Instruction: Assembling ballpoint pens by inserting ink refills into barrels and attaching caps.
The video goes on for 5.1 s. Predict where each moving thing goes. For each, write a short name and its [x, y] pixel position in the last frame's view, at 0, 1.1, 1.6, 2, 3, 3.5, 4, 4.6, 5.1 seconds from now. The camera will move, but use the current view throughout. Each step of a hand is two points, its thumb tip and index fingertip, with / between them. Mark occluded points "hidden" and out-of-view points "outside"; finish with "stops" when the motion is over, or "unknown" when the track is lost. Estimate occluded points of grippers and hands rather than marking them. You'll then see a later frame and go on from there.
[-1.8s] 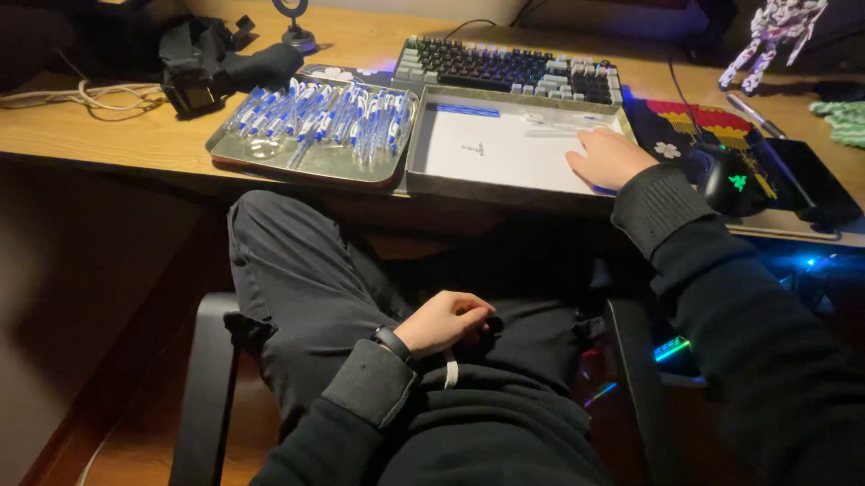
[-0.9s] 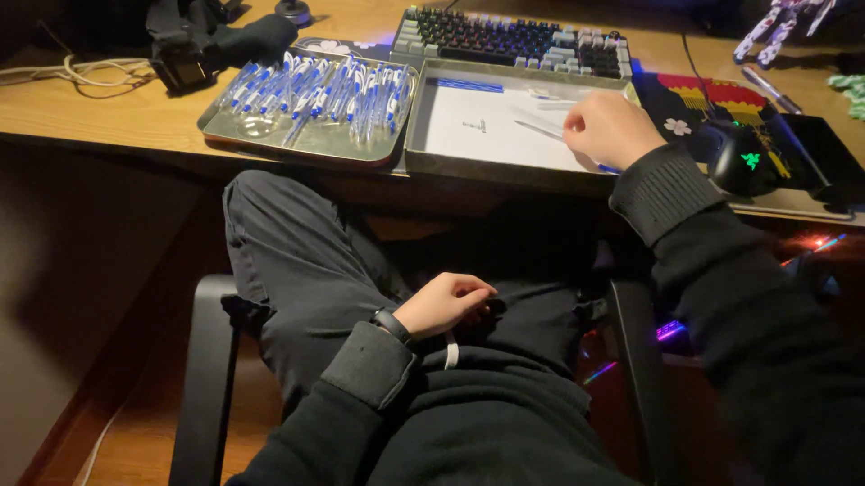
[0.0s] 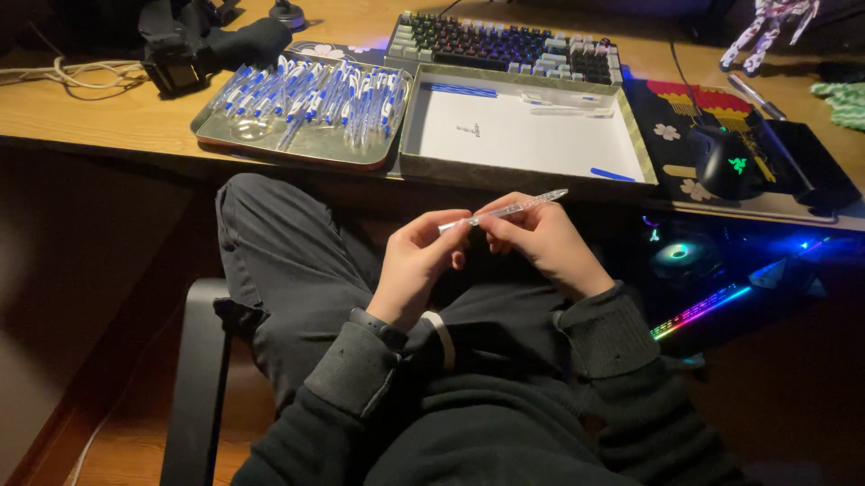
clear pen barrel with white clip: [503, 211] [449, 275] [436, 261] [461, 264] [467, 266] [472, 269] [473, 264] [466, 247] [453, 230]
left hand: [465, 224]/[464, 212] [440, 211]/[451, 231] [451, 229]/[458, 231] [475, 260]/[474, 254] [477, 267]/[480, 259] [481, 269]/[487, 266] [482, 266]/[485, 259] [478, 252]/[478, 239] [463, 239]/[460, 221]
right hand: [480, 224]/[477, 215] [474, 238]/[465, 231] [492, 126]/[482, 131] [444, 130]/[438, 106] [469, 141]/[468, 130] [524, 128]/[508, 134] [518, 149]/[518, 133] [523, 189]/[526, 179] [479, 204]/[482, 195]

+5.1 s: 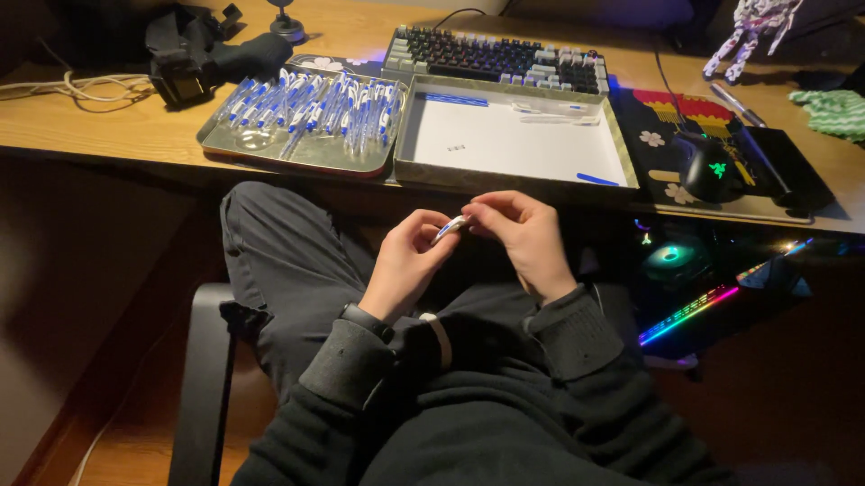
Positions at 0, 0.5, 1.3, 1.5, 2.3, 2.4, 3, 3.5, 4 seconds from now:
clear pen barrel with white clip: [447, 231] [450, 233] [445, 230] [449, 228] [437, 230] [432, 229] [423, 227] [416, 225] [429, 231]
thin blue ink refill: hidden hidden hidden hidden hidden hidden hidden [444, 111] [472, 109]
left hand: [457, 240]/[453, 223] [458, 246]/[455, 230] [457, 240]/[455, 224] [460, 239]/[455, 224] [449, 236]/[445, 222] [445, 234]/[441, 221] [434, 229]/[431, 217] [427, 229]/[424, 222] [441, 236]/[440, 227]
right hand: [471, 206]/[474, 197] [469, 210]/[472, 204] [462, 218]/[461, 211] [470, 212]/[466, 207] [424, 126]/[427, 108] [418, 137]/[441, 133] [432, 119]/[452, 122] [462, 125]/[455, 116] [509, 95]/[484, 73]

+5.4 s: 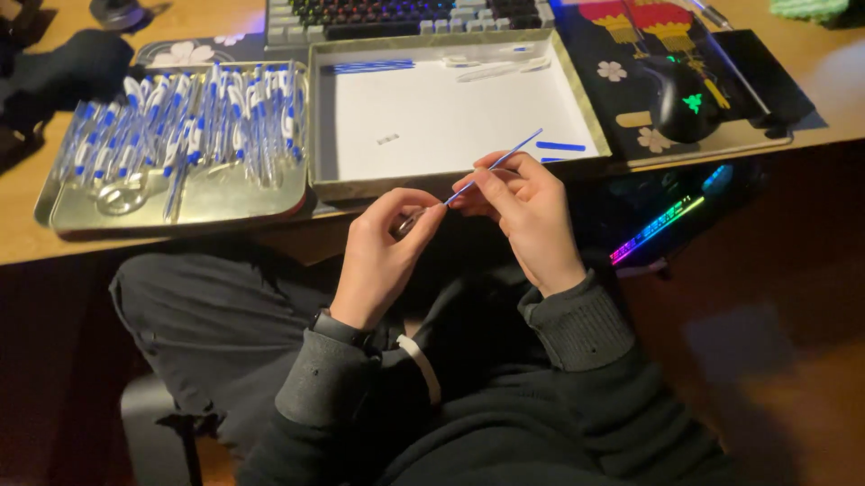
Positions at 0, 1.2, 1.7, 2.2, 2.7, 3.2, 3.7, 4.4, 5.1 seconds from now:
clear pen barrel with white clip: [409, 223] hidden hidden [341, 249] [432, 266] [390, 197] [360, 221] [391, 235] [418, 254]
blue pen cap: [560, 146] [560, 146] [560, 146] [560, 146] [560, 146] [560, 146] [544, 131] [454, 203] [473, 213]
left hand: [445, 211]/[440, 202] [363, 233]/[381, 242] [330, 231]/[337, 241] [327, 216]/[332, 233] [449, 185]/[466, 204] [425, 182]/[424, 161] [396, 202]/[402, 193] [432, 216]/[433, 201] [459, 239]/[459, 222]
right hand: [476, 171]/[474, 164] [634, 241]/[627, 262] [585, 263]/[582, 284] [571, 245]/[570, 268] [618, 239]/[615, 270] [555, 133]/[554, 106] [545, 141]/[545, 125] [462, 195]/[463, 176] [487, 204]/[485, 187]

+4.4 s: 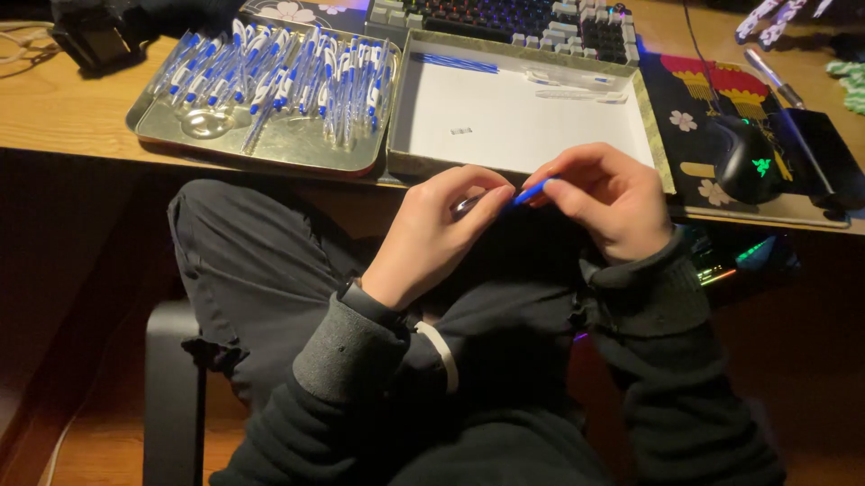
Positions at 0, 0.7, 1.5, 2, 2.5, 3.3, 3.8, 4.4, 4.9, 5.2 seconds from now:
clear pen barrel with white clip: [466, 207] [505, 247] [540, 268] [537, 248] [538, 247] [536, 253] [520, 251] [503, 263] [521, 261] [523, 257]
blue pen cap: [532, 192] [544, 206] [542, 229] [548, 210] [545, 208] [546, 213] [542, 213] [520, 226] [538, 217] [535, 214]
left hand: [513, 197]/[514, 185] [531, 225]/[532, 211] [543, 245]/[543, 227] [521, 249]/[526, 219] [509, 251]/[522, 223] [510, 248]/[520, 219] [504, 250]/[514, 216] [489, 253]/[502, 228] [499, 241]/[508, 227] [492, 241]/[505, 226]
right hand: [540, 187]/[545, 170] [559, 203]/[560, 187] [543, 232]/[548, 216] [550, 209]/[552, 196] [544, 207]/[549, 196] [568, 189]/[525, 198] [546, 189]/[516, 208] [533, 200]/[508, 214] [554, 189]/[512, 194] [553, 189]/[512, 195]

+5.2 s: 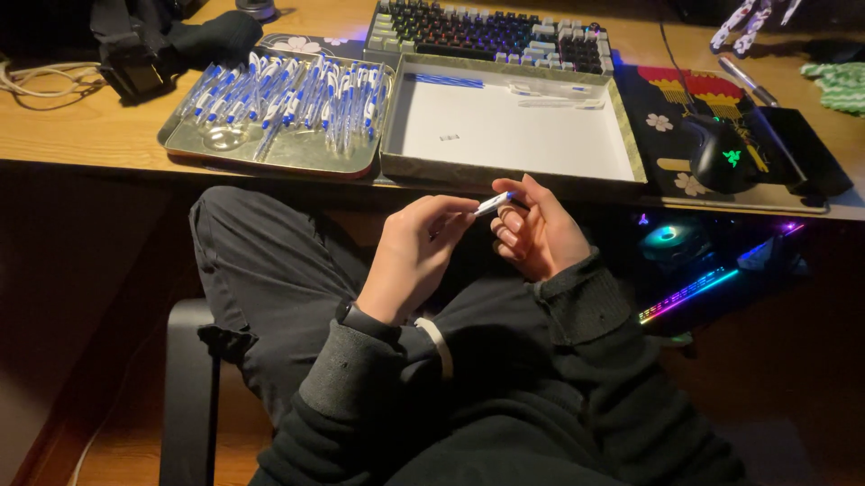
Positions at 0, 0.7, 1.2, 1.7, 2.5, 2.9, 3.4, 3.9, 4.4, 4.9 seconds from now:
clear pen barrel with white clip: [480, 209] [500, 213] [321, 105] hidden hidden [251, 128] stops
left hand: [470, 217]/[480, 204] [494, 228]/[500, 206] [314, 131]/[316, 108] [257, 114]/[266, 110] [270, 124]/[269, 111] [382, 205]/[395, 181] [442, 306]/[438, 304] [438, 308]/[431, 310] [441, 305]/[441, 306] [439, 305]/[433, 311]
right hand: [527, 174]/[491, 183] [539, 174]/[500, 186] [539, 178]/[515, 180] [536, 180]/[517, 182] [531, 185]/[512, 186] [547, 182]/[529, 182] [530, 115]/[522, 117] [475, 116]/[479, 96] [482, 108]/[492, 100] [423, 103]/[420, 75]

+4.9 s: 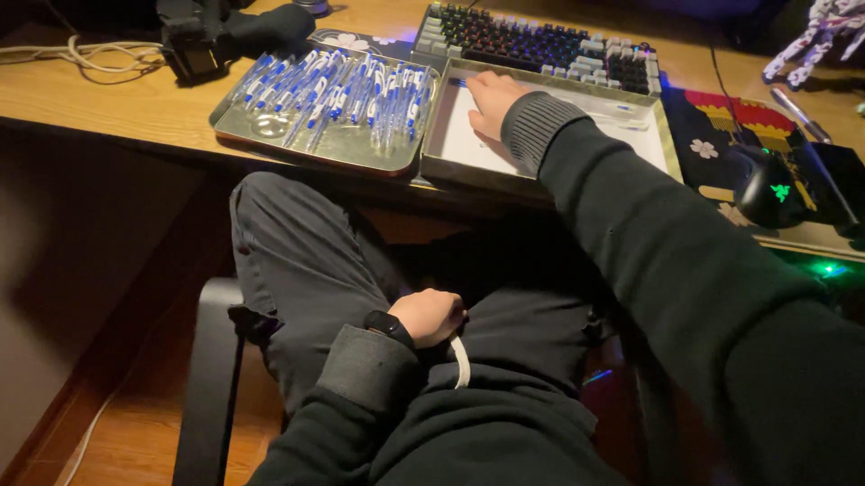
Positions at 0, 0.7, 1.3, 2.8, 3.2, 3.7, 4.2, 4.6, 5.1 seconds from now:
clear pen barrel with white clip: hidden hidden hidden [604, 131] [566, 184] [539, 203] [487, 185] [484, 216] [439, 214]
left hand: [464, 313]/[457, 317] [465, 311]/[454, 317] [470, 314]/[456, 321] [475, 307]/[476, 311] [525, 261]/[509, 210] [516, 246]/[520, 227] [461, 200]/[473, 197] [465, 198]/[473, 203] [464, 208]/[467, 229]
right hand: [470, 111]/[469, 83] [528, 88]/[520, 85] [612, 162]/[620, 176] [602, 124]/[588, 112] [575, 168]/[567, 158] [580, 141]/[565, 140] [479, 156]/[481, 141] [494, 159]/[491, 163] [511, 159]/[512, 162]

